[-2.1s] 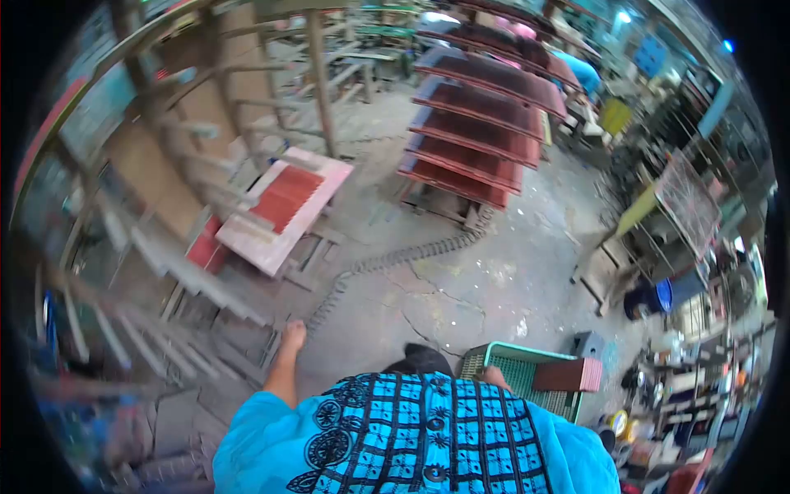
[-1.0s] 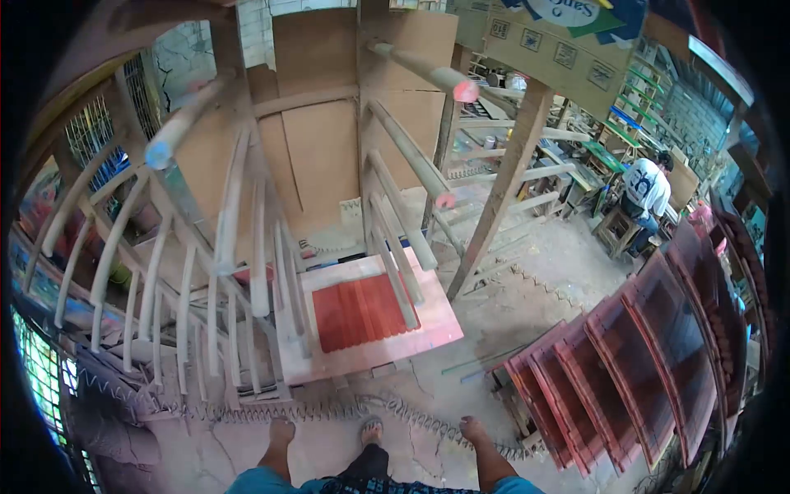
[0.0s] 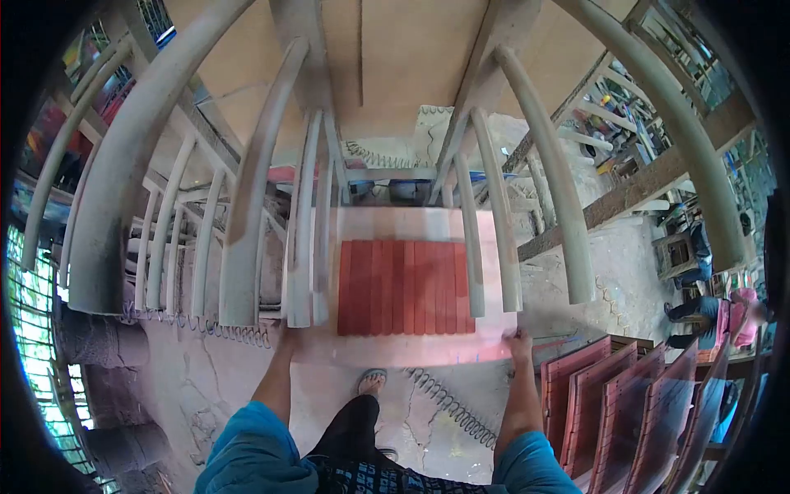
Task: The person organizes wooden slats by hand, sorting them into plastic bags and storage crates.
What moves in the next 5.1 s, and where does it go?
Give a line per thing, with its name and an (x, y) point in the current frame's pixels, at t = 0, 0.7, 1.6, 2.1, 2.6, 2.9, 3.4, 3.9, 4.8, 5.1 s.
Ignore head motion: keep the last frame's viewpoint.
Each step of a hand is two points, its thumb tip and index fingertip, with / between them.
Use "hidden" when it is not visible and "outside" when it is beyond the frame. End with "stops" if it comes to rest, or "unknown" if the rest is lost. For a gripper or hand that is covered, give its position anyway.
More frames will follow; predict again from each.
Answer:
plywood board with a row of red slats: (405, 287) (390, 401) (171, 483) hidden hidden hidden hidden hidden hidden hidden
left hand: (288, 320)/(286, 321) (269, 444)/(270, 442) outside unknown
right hand: (506, 334)/(509, 332) (526, 427)/(521, 431) (192, 468)/(201, 462) unknown

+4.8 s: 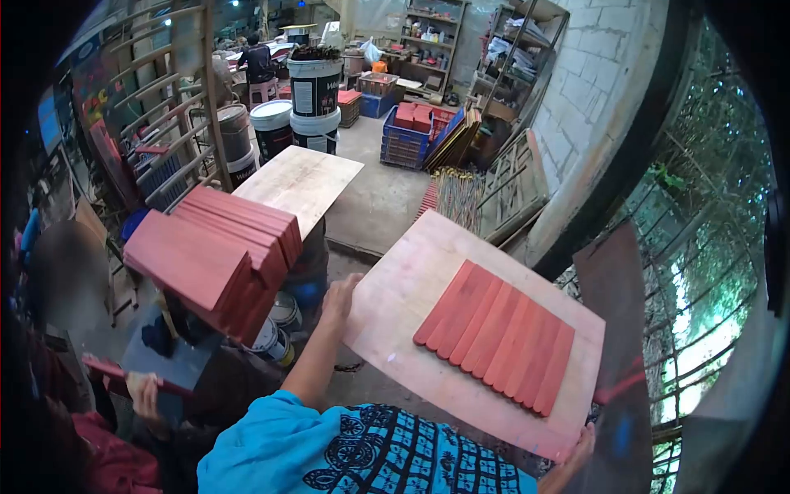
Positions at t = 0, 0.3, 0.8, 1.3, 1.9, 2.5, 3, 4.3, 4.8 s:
plywood board with a row of red slats: (479, 329) (485, 206) (450, 135) (429, 119) (406, 112) (388, 100) (361, 97) (386, 89) (389, 85)
left hand: (356, 277)/(358, 284) (395, 181)/(397, 192) (381, 131)/(384, 139) (374, 114)/(376, 122) (366, 107)/(364, 113) (351, 100)/(351, 105) (325, 98)/(328, 100) (371, 84)/(371, 88) (374, 82)/(374, 85)
right hand: (586, 419)/(589, 411) (594, 279)/(599, 279) (540, 166)/(543, 167) (509, 142)/(514, 146) (462, 127)/(464, 129) (434, 108)/(437, 112) (398, 103)/(400, 105) (406, 91)/(406, 94) (409, 88)/(408, 90)

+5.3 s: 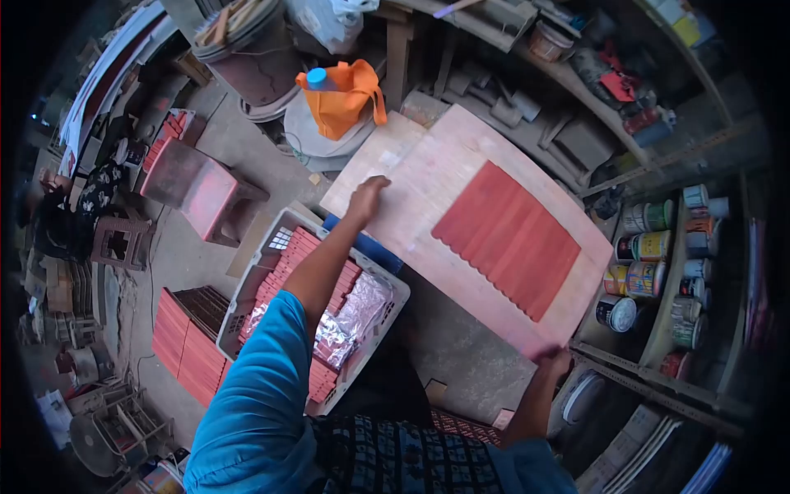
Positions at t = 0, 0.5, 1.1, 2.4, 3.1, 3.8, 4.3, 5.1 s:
plywood board with a row of red slats: (484, 230) (430, 206) (425, 205) hidden hidden hidden (413, 204) (413, 204)
left hand: (378, 192)/(388, 184) (343, 177)/(345, 173) (342, 241)/(338, 221) (216, 486)/(216, 481) outside (167, 441)/(170, 441) (137, 403)/(140, 404) (101, 294)/(105, 294)
right hand: (565, 344)/(560, 336) (508, 287)/(506, 281) (488, 283)/(487, 278) unknown

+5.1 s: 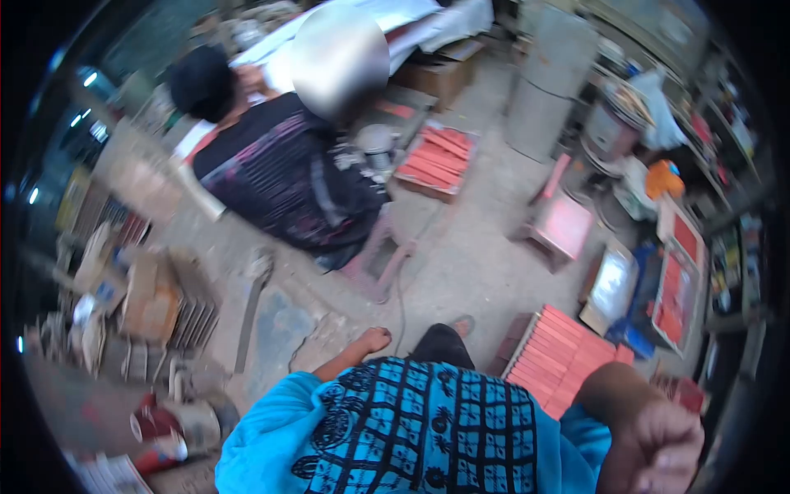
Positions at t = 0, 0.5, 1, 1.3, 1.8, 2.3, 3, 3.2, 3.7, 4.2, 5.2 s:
left hand: (389, 339)/(388, 338) (448, 258)/(445, 258) (503, 200)/(500, 201) (546, 206)/(542, 207) (632, 194)/(630, 198) (664, 193)/(659, 193) (634, 239)/(629, 239) (632, 253)/(629, 254) (634, 260)/(630, 263) (639, 256)/(637, 262) (604, 310)/(596, 315)

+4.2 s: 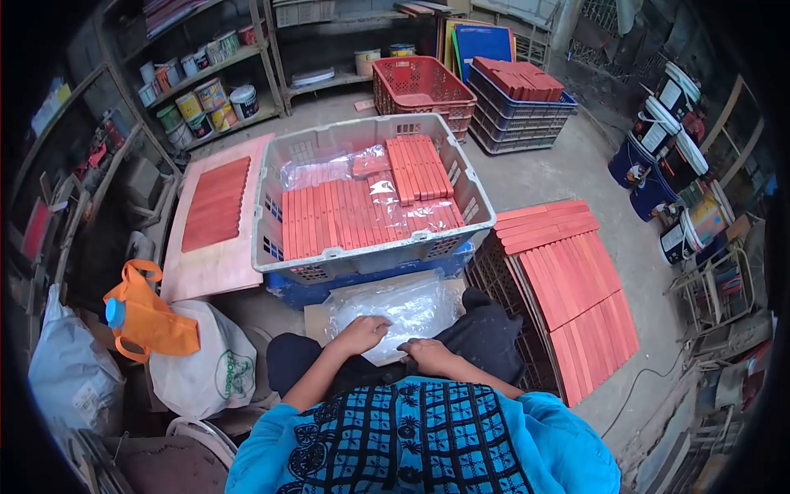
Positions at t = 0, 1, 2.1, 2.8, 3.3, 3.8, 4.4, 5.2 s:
small bundle of red wooden slats: (571, 363) (571, 363) (569, 355) (515, 318) (449, 320) (450, 325) (465, 326) (452, 327)
left hand: (383, 328)/(389, 322) (552, 343)/(550, 344) (559, 360)/(554, 369) (506, 315)/(526, 314) (429, 313)/(460, 302) (434, 316)/(465, 305) (440, 318)/(469, 306) (440, 314)/(455, 314)
right hand: (404, 358)/(401, 348) (592, 390)/(598, 389) (560, 391)/(587, 361) (519, 355)/(532, 329) (478, 335)/(481, 316) (472, 340)/(472, 320) (497, 339)/(486, 325) (466, 350)/(456, 339)

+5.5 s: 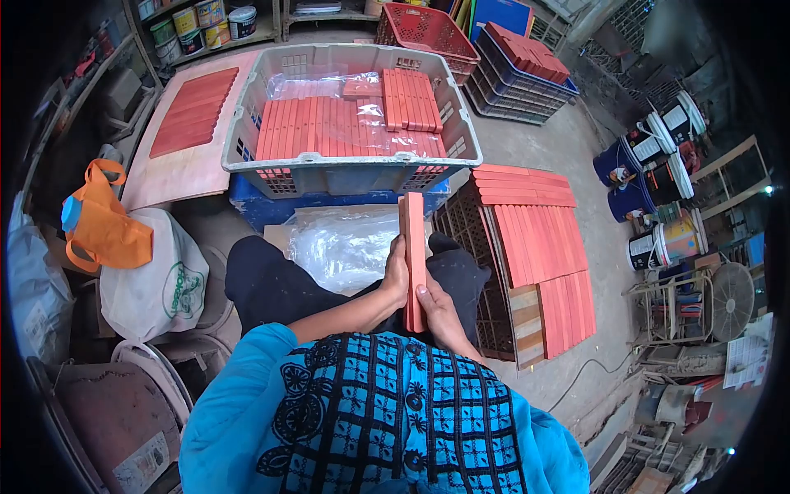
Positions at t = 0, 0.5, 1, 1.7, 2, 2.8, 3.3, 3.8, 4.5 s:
small bundle of red wooden slats: (412, 261) (426, 258) (425, 261) (389, 101) (368, 94) (370, 96) (367, 95) (369, 96) (374, 95)
left hand: (399, 234)/(413, 234) (403, 234)/(422, 235) (405, 237)/(435, 245) (365, 214)/(376, 210) (354, 200)/(363, 195) (353, 202)/(362, 195) (358, 208)/(364, 202) (366, 219)/(369, 214) (388, 233)/(392, 227)
right hand: (419, 288)/(419, 268) (447, 280)/(431, 265) (432, 287)/(427, 270) (375, 105)/(393, 80) (349, 97)/(367, 78) (360, 129)/(348, 105) (372, 127)/(349, 103) (388, 128)/(370, 100) (561, 335)/(572, 335)

